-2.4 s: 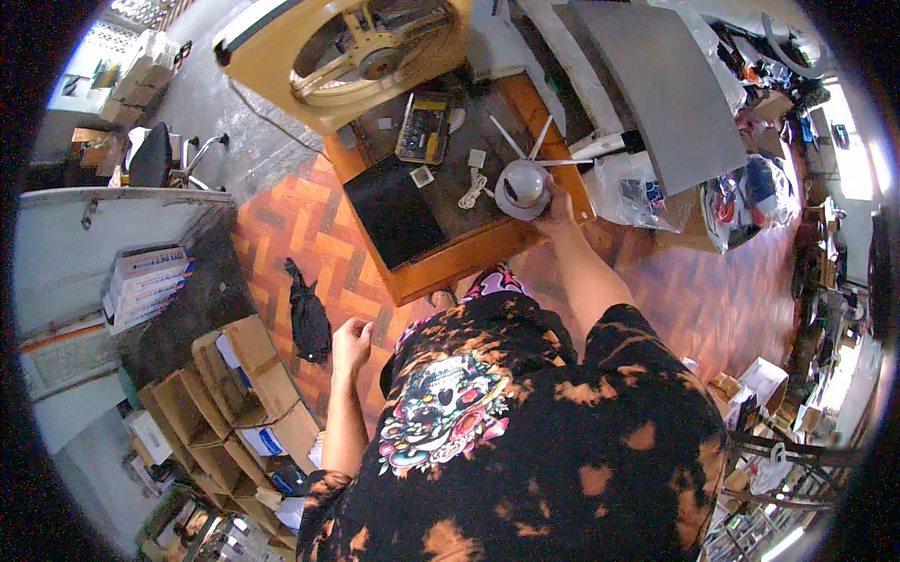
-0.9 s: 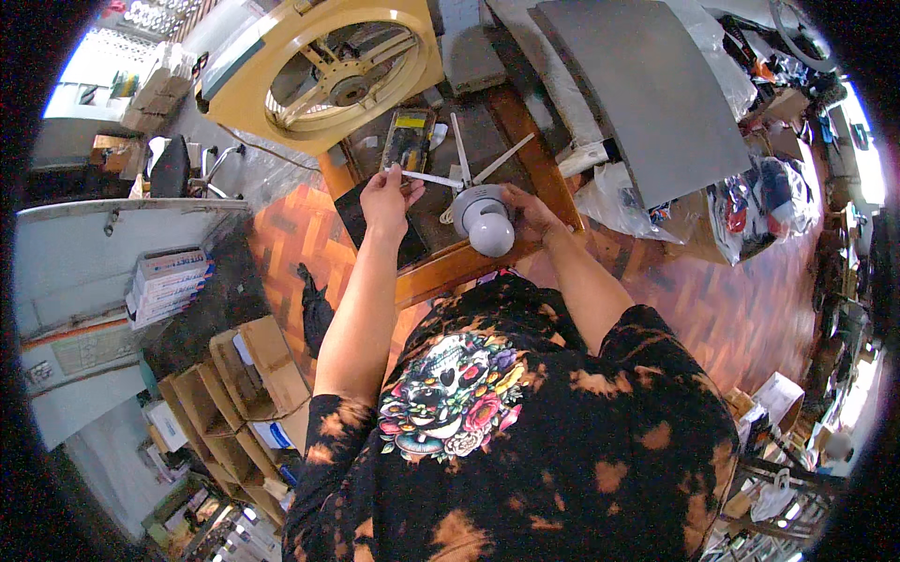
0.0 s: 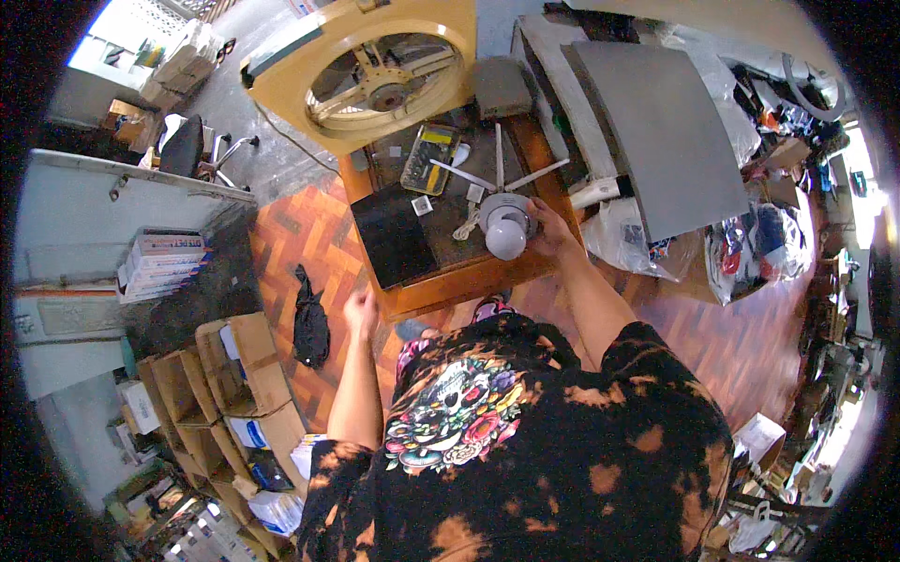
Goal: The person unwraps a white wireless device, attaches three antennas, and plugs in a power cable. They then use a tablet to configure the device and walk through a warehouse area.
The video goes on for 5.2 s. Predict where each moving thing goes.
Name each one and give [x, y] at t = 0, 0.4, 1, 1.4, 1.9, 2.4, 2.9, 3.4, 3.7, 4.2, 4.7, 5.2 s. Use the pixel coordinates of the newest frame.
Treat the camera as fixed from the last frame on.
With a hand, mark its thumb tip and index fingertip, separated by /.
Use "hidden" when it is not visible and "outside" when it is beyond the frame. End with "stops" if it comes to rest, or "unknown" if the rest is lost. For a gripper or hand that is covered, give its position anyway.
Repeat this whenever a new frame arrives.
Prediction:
white wireless camera with three antennas: [505, 221] [423, 240] [242, 302] [219, 236] [192, 134] [177, 114] [182, 106] [183, 106] [181, 107] [179, 106] [198, 66] [239, 17]
left hand: [374, 291]/[375, 295] [356, 429]/[363, 431] [324, 431]/[340, 430] [289, 398]/[298, 399] [216, 269]/[220, 275] [175, 99]/[184, 96] [186, 90]/[191, 89] [191, 87]/[196, 89] [189, 87]/[194, 88] [185, 87]/[190, 87] [205, 52]/[209, 52] [251, 3]/[255, 4]
right hand: [526, 202]/[519, 197] [440, 219]/[433, 211] [237, 282]/[238, 269] [216, 216]/[218, 206] [195, 114]/[198, 107] [179, 94]/[185, 97] [198, 77]/[201, 86] [197, 84]/[201, 88] [196, 83]/[200, 89] [193, 78]/[196, 88] [200, 49]/[215, 51] [238, 7]/[255, 3]

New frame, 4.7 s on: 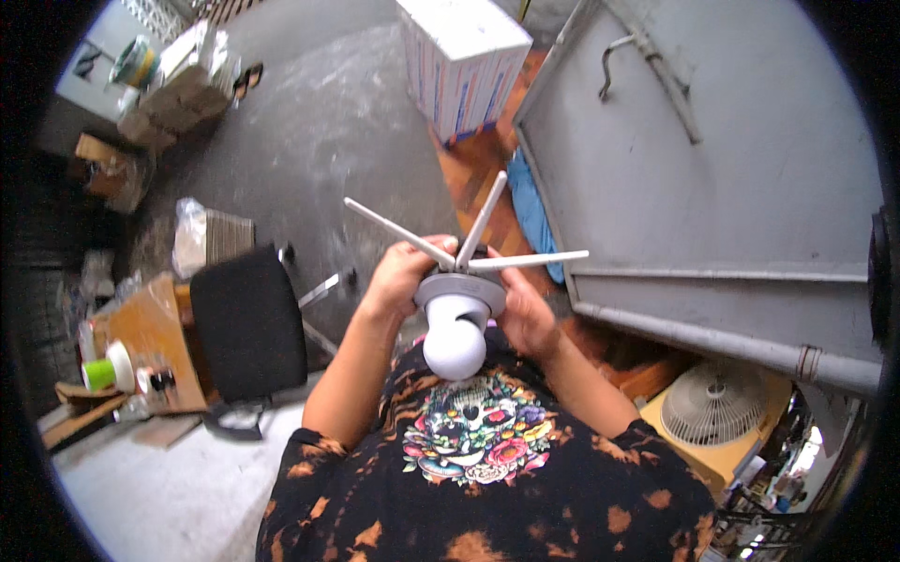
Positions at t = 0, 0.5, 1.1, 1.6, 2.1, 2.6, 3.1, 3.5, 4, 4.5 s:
white wireless camera with three antennas: [458, 306] [503, 147] [513, 72] [553, 40] outside outside stops
left hand: [448, 244]/[460, 250] [514, 110]/[522, 119] [524, 50]/[531, 58] [561, 28]/[570, 36] outside outside outside outside outside outside
right hand: [508, 295]/[482, 255] [523, 128]/[538, 127] [534, 54]/[550, 66] [566, 18]/[586, 32] outside outside outside outside outside outside

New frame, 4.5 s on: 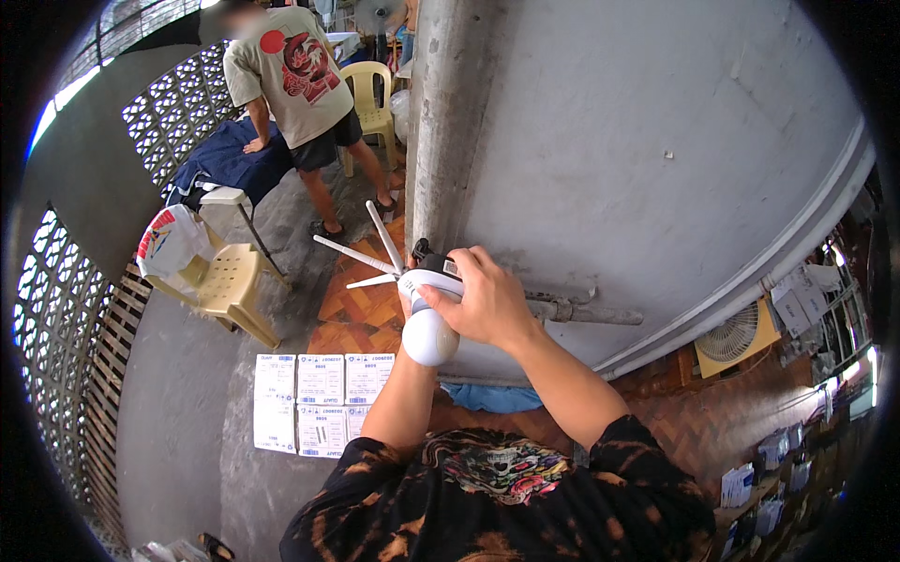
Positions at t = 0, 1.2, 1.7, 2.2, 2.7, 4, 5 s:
right hand: [428, 291]/[455, 263] [426, 292]/[454, 265] [444, 286]/[462, 274] [441, 291]/[458, 276] [443, 297]/[459, 280] [444, 297]/[456, 274] [442, 288]/[446, 272]

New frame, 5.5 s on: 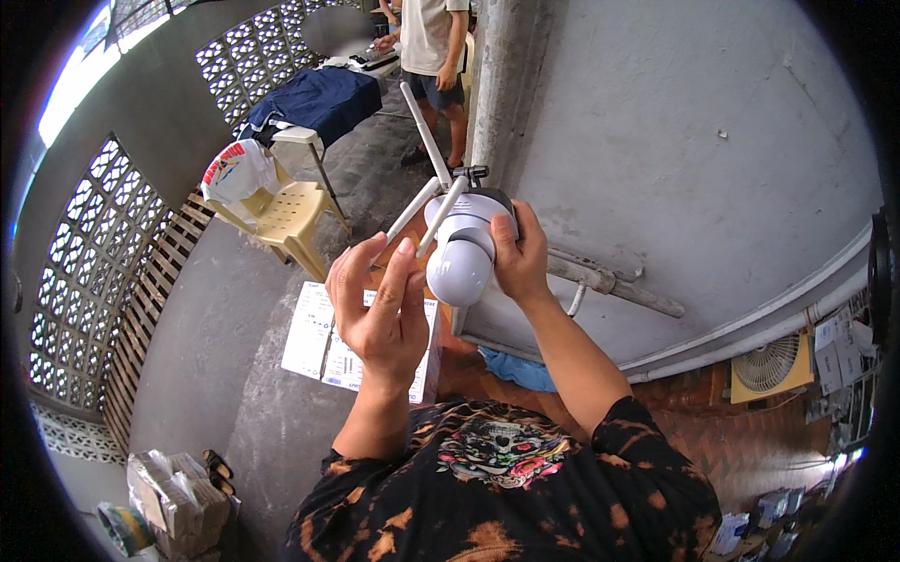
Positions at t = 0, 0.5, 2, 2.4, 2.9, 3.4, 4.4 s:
white wireless camera with three antennas: [464, 236] [461, 236] [460, 244] [459, 251] [457, 252] [480, 317] [464, 506]
left hand: [416, 266]/[405, 239] [425, 278]/[370, 242] [473, 276]/[443, 283] [463, 279]/[436, 292] [436, 346]/[392, 314] [492, 378]/[486, 391] [510, 541]/[511, 541]
right hand: [493, 215]/[492, 213] [495, 212]/[486, 208] [488, 221]/[475, 217] [487, 224]/[472, 216] [492, 216]/[461, 218] [491, 263]/[459, 265] [482, 473]/[432, 479]

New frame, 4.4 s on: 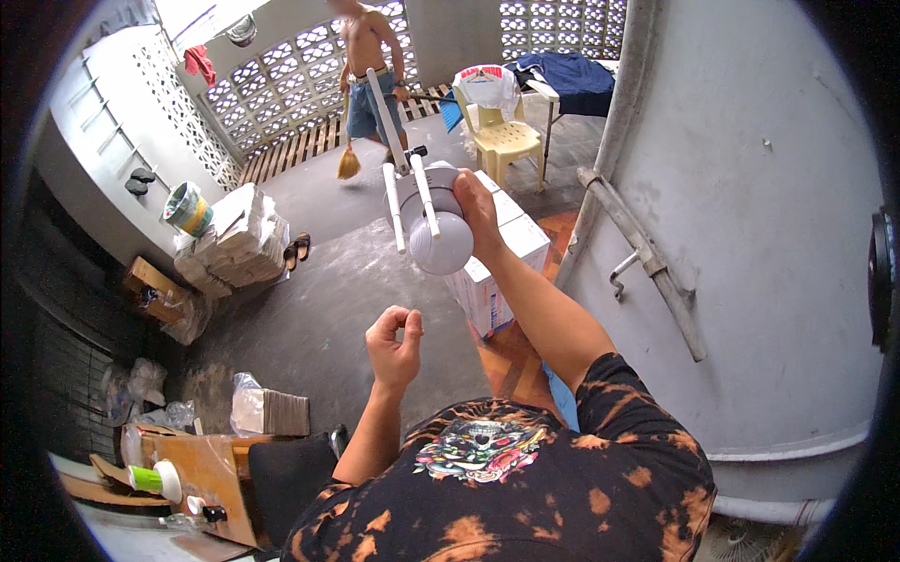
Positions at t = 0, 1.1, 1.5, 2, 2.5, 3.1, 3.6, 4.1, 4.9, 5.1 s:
white wireless camera with three antennas: [433, 215] outside outside outside hidden hidden hidden hidden hidden hidden
left hand: [416, 314]/[416, 325] [425, 488]/[417, 489] [592, 517]/[590, 517] outside unknown
right hand: [463, 179]/[439, 188] outside/[601, 560] outside outside unknown

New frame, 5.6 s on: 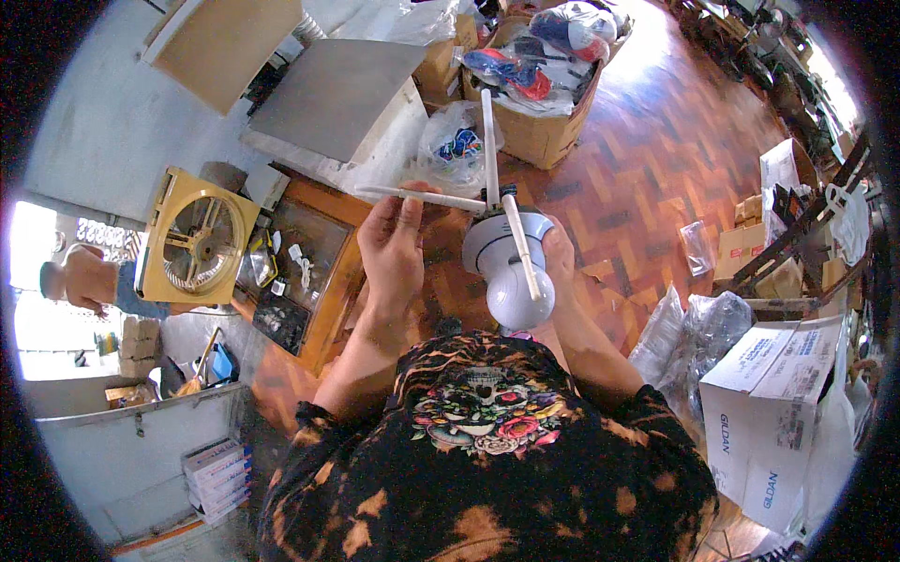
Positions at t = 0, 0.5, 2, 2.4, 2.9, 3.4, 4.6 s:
white wireless camera with three antennas: [510, 263] [507, 250] [477, 259] [411, 277] [324, 295] [340, 257] [352, 235]
left hand: [413, 198]/[423, 186] [413, 195]/[418, 183] [385, 188]/[379, 182] [343, 264]/[354, 264] [278, 290]/[291, 295] [296, 330]/[301, 331] [296, 326]/[300, 329]
right hand: [547, 229]/[526, 220] [544, 219]/[521, 214] [507, 229]/[489, 228] [431, 248]/[423, 255] [328, 269]/[335, 278] [339, 235]/[344, 251] [352, 218]/[365, 229]

